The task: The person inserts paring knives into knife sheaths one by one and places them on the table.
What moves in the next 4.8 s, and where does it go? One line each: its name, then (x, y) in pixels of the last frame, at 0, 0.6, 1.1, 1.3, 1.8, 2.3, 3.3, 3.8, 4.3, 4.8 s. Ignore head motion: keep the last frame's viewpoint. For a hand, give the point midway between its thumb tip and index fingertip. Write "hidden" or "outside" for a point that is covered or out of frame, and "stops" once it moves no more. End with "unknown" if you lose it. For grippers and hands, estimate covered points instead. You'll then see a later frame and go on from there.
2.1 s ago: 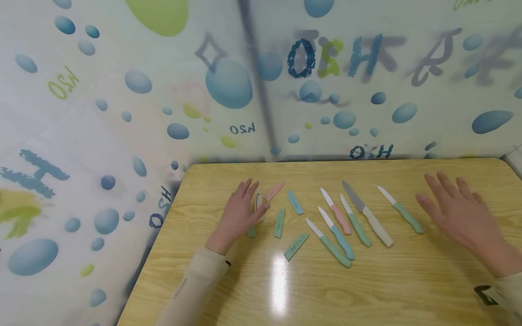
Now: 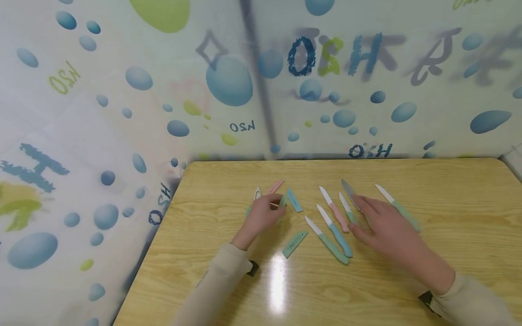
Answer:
green knife sheath: (283, 202) (284, 201) (282, 200) (280, 201) (278, 201) (285, 201) (297, 204) (300, 205) stops
green-handled paring knife: (327, 241) (327, 241) (327, 241) (323, 238) (331, 234) (342, 226) (337, 232) stops
left hand: (282, 204) (283, 194) (279, 192) (276, 193) (274, 190) (282, 191) (292, 194) (294, 195) (295, 195) (298, 197)
right hand: (347, 212) (323, 236) (321, 245) (323, 244) (334, 245) (338, 232) (332, 236) stops

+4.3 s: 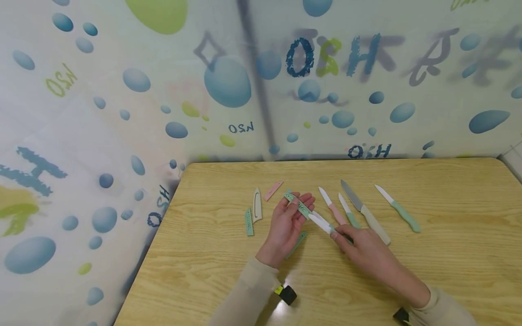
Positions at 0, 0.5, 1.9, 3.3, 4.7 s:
green knife sheath: (299, 206) (303, 207) (307, 208) (312, 211) (319, 213)
left hand: (294, 196) (297, 198) (303, 199) (306, 201) (308, 200)

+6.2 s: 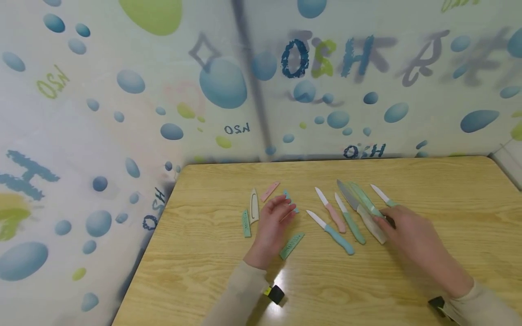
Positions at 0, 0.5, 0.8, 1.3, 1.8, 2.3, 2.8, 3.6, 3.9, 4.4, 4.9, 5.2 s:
green knife sheath: (362, 197) (397, 188) (410, 190) stops
green-handled paring knife: (379, 216) (410, 207) (421, 208) stops
green knife sheath: (292, 245) (292, 245) (292, 245) (292, 245) (292, 245) (292, 245) (292, 245) (294, 240) (296, 234) (294, 222) (294, 215) (291, 214)
left hand: (284, 201) (272, 198) (270, 198) (268, 199) (268, 198) (282, 200) (295, 217) (293, 242) (292, 236) (296, 215) (290, 203) (286, 203)
right hand: (373, 220) (402, 212) (414, 214) (420, 217) (420, 217) (415, 208) (399, 210) (397, 213) (397, 212) (396, 206) stops

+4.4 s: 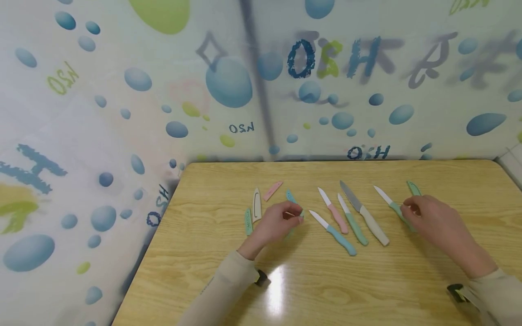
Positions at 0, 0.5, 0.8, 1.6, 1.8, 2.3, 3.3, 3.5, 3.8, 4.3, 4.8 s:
green knife sheath: (297, 222) (297, 215) (295, 214) (292, 214) (292, 214) (293, 214) (297, 213) (297, 213) (300, 213) stops
green-handled paring knife: (396, 208) (396, 208) (396, 208) (395, 207) (398, 206) (401, 204) (381, 215) (378, 218) (370, 221) (357, 227) (349, 232)
left hand: (299, 215) (293, 203) (290, 203) (288, 204) (288, 203) (289, 203) (289, 202) (290, 202) stops
right hand: (400, 208) (398, 206) (398, 207) (395, 214) (397, 215) (400, 209) (380, 217) (374, 219) (365, 224) (351, 229) (343, 235)

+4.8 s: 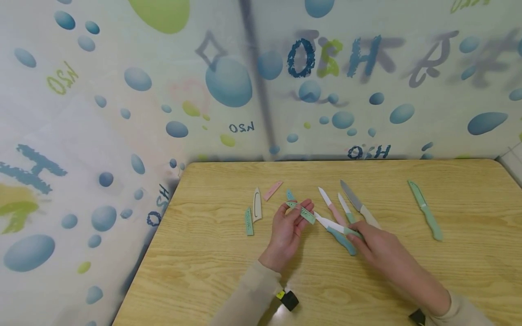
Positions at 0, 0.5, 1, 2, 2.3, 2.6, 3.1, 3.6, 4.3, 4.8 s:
green knife sheath: (303, 212) (303, 212) (304, 212) (307, 213) (307, 213) (310, 214) (309, 214) (313, 215) (320, 216) (351, 203)
green-handled paring knife: (349, 232) (347, 232) (345, 233) (340, 232) (339, 232) (337, 230) (335, 230) (334, 229) (337, 231) (367, 222)
left hand: (294, 203) (294, 202) (295, 202) (299, 204) (300, 204) (302, 205) (302, 205) (306, 207) (312, 206) (297, 202)
right hand: (343, 234) (341, 236) (338, 236) (334, 235) (332, 235) (330, 233) (328, 231) (328, 230) (331, 233) (361, 224)

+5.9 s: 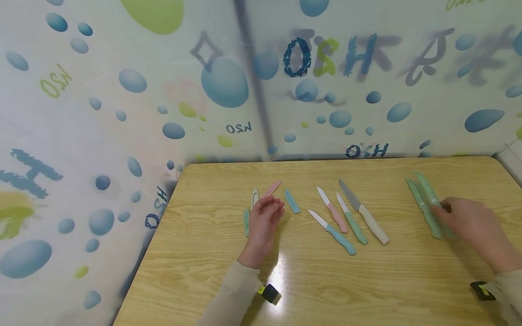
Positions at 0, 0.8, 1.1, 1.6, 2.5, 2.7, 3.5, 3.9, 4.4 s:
left hand: (272, 201) (265, 199) (276, 195) (290, 195) (287, 196) (288, 202) (291, 197) (286, 198) (284, 200)
right hand: (434, 215) (443, 213) (444, 209) (421, 209) (402, 213) (396, 213) (369, 217) (357, 222) (337, 229)

